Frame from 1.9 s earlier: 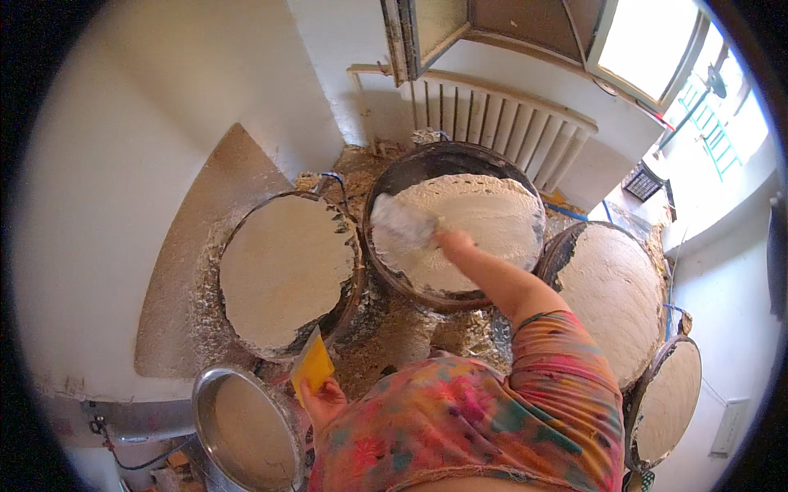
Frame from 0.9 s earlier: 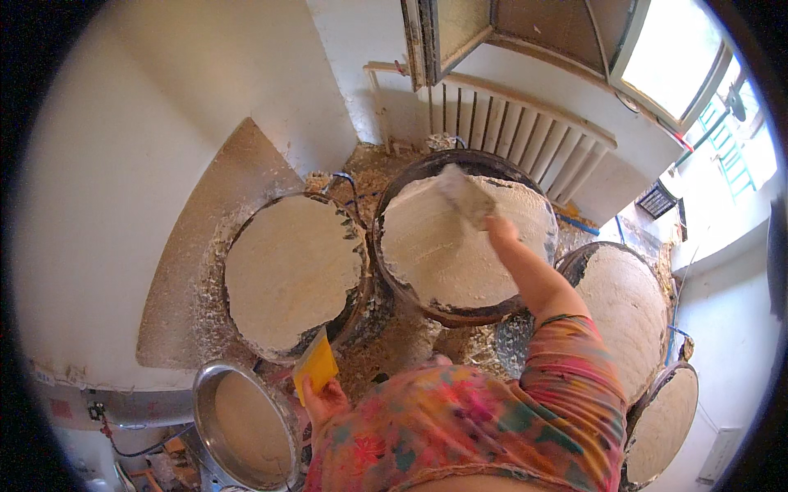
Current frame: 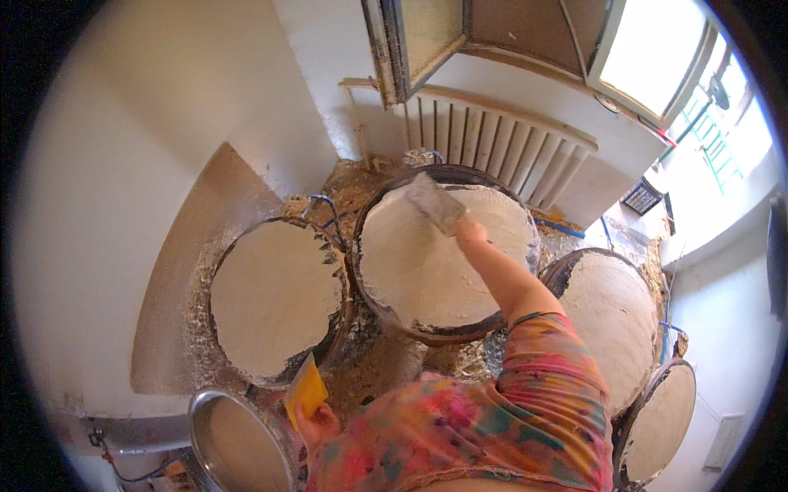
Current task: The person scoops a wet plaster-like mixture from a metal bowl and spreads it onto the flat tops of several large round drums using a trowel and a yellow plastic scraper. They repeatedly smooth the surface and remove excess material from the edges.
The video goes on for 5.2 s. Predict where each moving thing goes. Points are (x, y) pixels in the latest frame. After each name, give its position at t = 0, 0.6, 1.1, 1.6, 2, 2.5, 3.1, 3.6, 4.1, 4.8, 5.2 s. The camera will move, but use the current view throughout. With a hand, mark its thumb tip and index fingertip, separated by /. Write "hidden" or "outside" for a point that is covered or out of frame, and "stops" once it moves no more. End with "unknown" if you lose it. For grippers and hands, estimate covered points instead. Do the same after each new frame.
metal trowel with brown handle: (436, 204) (391, 229) (475, 192) (541, 239) (507, 191) (299, 261) (276, 461) (287, 463) stops
yellow plastic scraper: (305, 390) (304, 394) (306, 389) (300, 374) (298, 392) (301, 450) outside outside (417, 453) (528, 404) (502, 344)
left hand: (298, 399)/(311, 394) (297, 405)/(312, 401) (294, 400)/(312, 396) (290, 381)/(304, 379) (286, 400)/(299, 395) (295, 460)/(301, 451) outside outside (433, 474)/(434, 457) (441, 477)/(446, 468) (406, 468)/(409, 457)
right hand: (460, 231)/(459, 233) (420, 247)/(415, 242) (487, 217)/(486, 218) (549, 277)/(549, 267) (518, 219)/(515, 218) (341, 273)/(331, 267) (291, 457)/(296, 460) (386, 452)/(389, 446) (433, 469)/(434, 453) (524, 413)/(528, 400) (500, 353)/(502, 347)

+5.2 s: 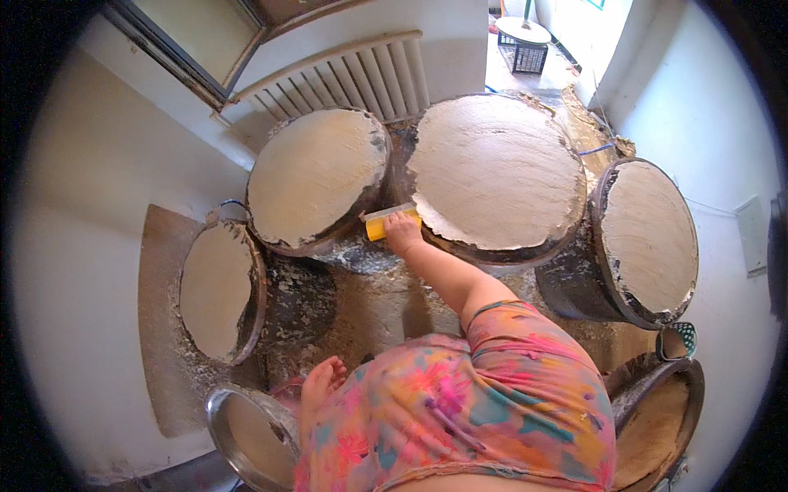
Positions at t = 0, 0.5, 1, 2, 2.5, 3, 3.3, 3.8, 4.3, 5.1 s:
yellow plastic scraper: (389, 223) (402, 192) (476, 255) (570, 245) (592, 176) (531, 102) (459, 93) (399, 235) (478, 284) (534, 260)
left hand: (327, 366)/(334, 358) (316, 362)/(325, 356) (330, 323)/(342, 320) (357, 318)/(368, 317) (377, 301)/(384, 302) (396, 316)/(402, 319) (403, 326)/(409, 333) (396, 327)/(402, 327) (394, 327)/(403, 323) (482, 237)/(478, 228)
right hand: (391, 231)/(391, 225) (403, 197)/(402, 192) (483, 271)/(487, 263) (568, 243)/(574, 245) (588, 173)/(594, 178) (534, 111)/(545, 113) (473, 95)/(477, 94) (406, 214)/(403, 213) (501, 294)/(492, 283) (554, 278)/(548, 260)

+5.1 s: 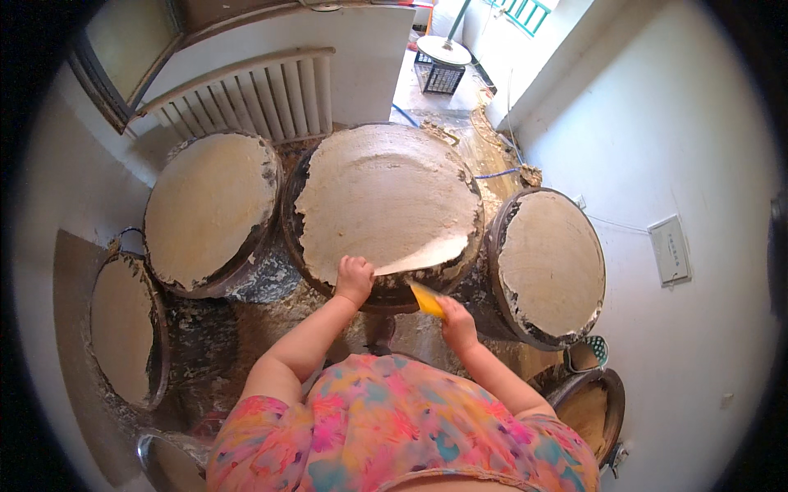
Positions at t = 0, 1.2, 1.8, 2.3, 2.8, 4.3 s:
yellow plastic scraper: (426, 299) (447, 186) (413, 338) (447, 377) (525, 444) (408, 425)
large thin round beige sheet: (388, 203) (419, 112) (372, 219) (399, 257) (598, 450) (566, 476)
left hand: (373, 277)/(369, 268) (361, 124)/(364, 116) (362, 288)/(361, 288) (380, 276)/(389, 272) (620, 393)/(628, 381) (385, 456)/(382, 441)
right hand: (448, 316)/(441, 299) (448, 194)/(447, 190) (431, 350)/(426, 340) (441, 386)/(442, 380) (528, 449)/(523, 442) (422, 436)/(415, 428)

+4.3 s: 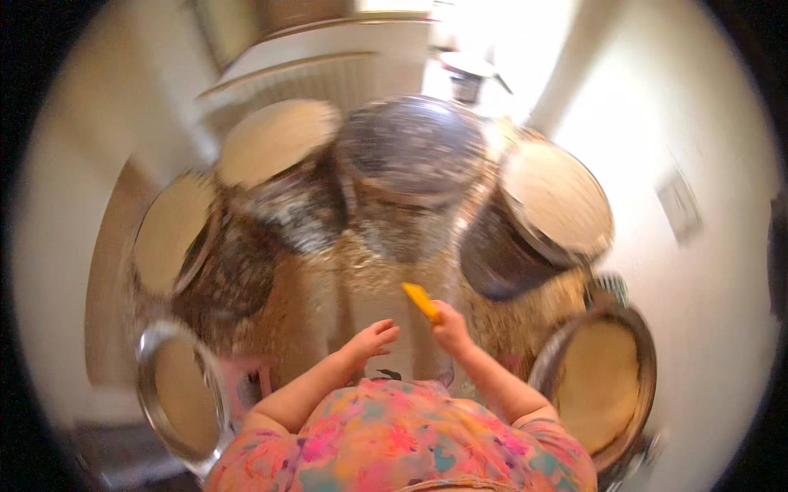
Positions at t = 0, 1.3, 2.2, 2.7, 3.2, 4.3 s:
metal trowel with brown handle: hidden (220, 371) (214, 346) (205, 352) (214, 362) (365, 165)
yellow plastic scraper: (421, 301) (226, 430) (244, 458) (249, 421) (243, 420) (256, 263)
long-handled metal ladle: hidden (202, 416) (201, 429) (204, 384) (193, 385) (303, 160)
left hand: (393, 327)/(393, 324) (223, 428)/(230, 430) (249, 462)/(251, 469) (252, 424)/(255, 427) (243, 430)/(247, 424) (251, 280)/(251, 278)
right hand: (434, 319)/(427, 306) (234, 367)/(239, 370) (239, 337)/(240, 332) (227, 346)/(227, 342) (239, 357)/(242, 353) (378, 212)/(383, 207)

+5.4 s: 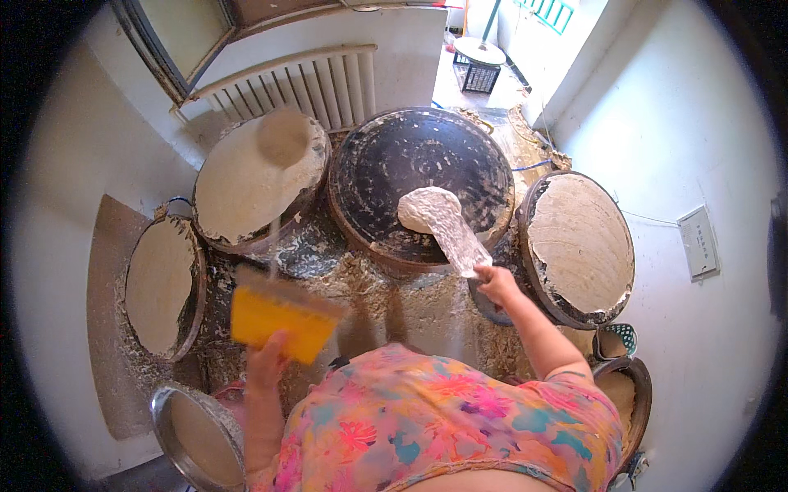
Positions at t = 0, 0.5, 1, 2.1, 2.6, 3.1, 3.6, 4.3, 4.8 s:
metal trowel with brown handle: (461, 242) (449, 242) (404, 239) (493, 227) (441, 207) (379, 218) (499, 204) (501, 195) (396, 175)
yellow plastic scraper: (284, 319) (209, 446) (242, 481) (242, 445) (272, 316) (300, 320) (283, 333) (290, 327) (314, 313)
long-handled metal ladle: (283, 141) (175, 416) hidden hidden hidden hidden hidden hidden hidden
left hand: (277, 330)/(278, 323) (207, 446)/(212, 441) (242, 486)/(251, 482) (243, 426)/(251, 422) (263, 323)/(271, 316) (291, 326)/(302, 317) (277, 336)/(287, 326) (287, 329)/(298, 321) (307, 316)/(318, 312)
right hand: (478, 287)/(475, 268) (472, 283)/(465, 270) (438, 280)/(428, 267) (482, 266)/(490, 249) (467, 244)/(462, 238) (413, 255)/(406, 238) (479, 237)/(488, 224) (497, 227)/(500, 214) (433, 202)/(423, 196)

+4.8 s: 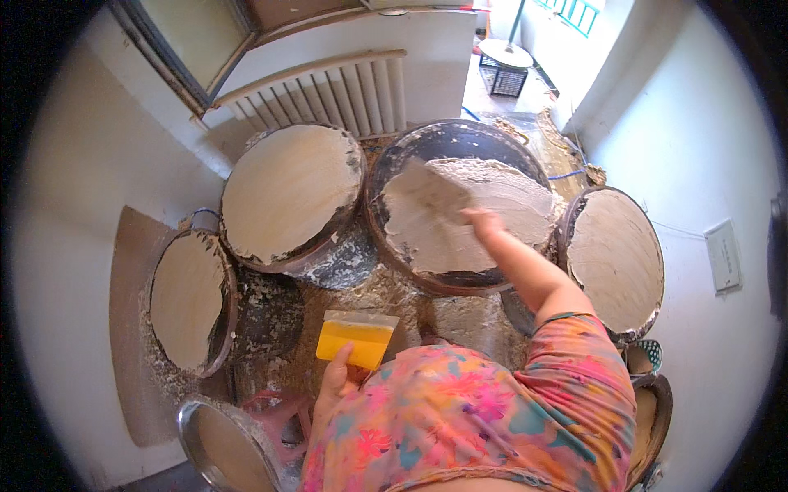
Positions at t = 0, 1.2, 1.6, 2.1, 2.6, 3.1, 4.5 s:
metal trowel with brown handle: (435, 192) (538, 184) (400, 196) (522, 171) (409, 169) (522, 163) (211, 309)
yellow plastic scraper: (356, 339) (341, 336) (349, 325) (348, 326) (349, 326) (356, 313) (329, 392)
left hand: (349, 344)/(360, 337) (337, 338)/(345, 331) (343, 330)/(352, 324) (345, 329)/(354, 324) (344, 329)/(352, 324) (352, 316)/(360, 310) (328, 395)/(338, 391)
right hand: (473, 220)/(463, 214) (526, 214)/(529, 201) (445, 217)/(431, 207) (517, 201)/(521, 189) (448, 190)/(440, 189) (530, 191)/(528, 191) (258, 307)/(242, 301)

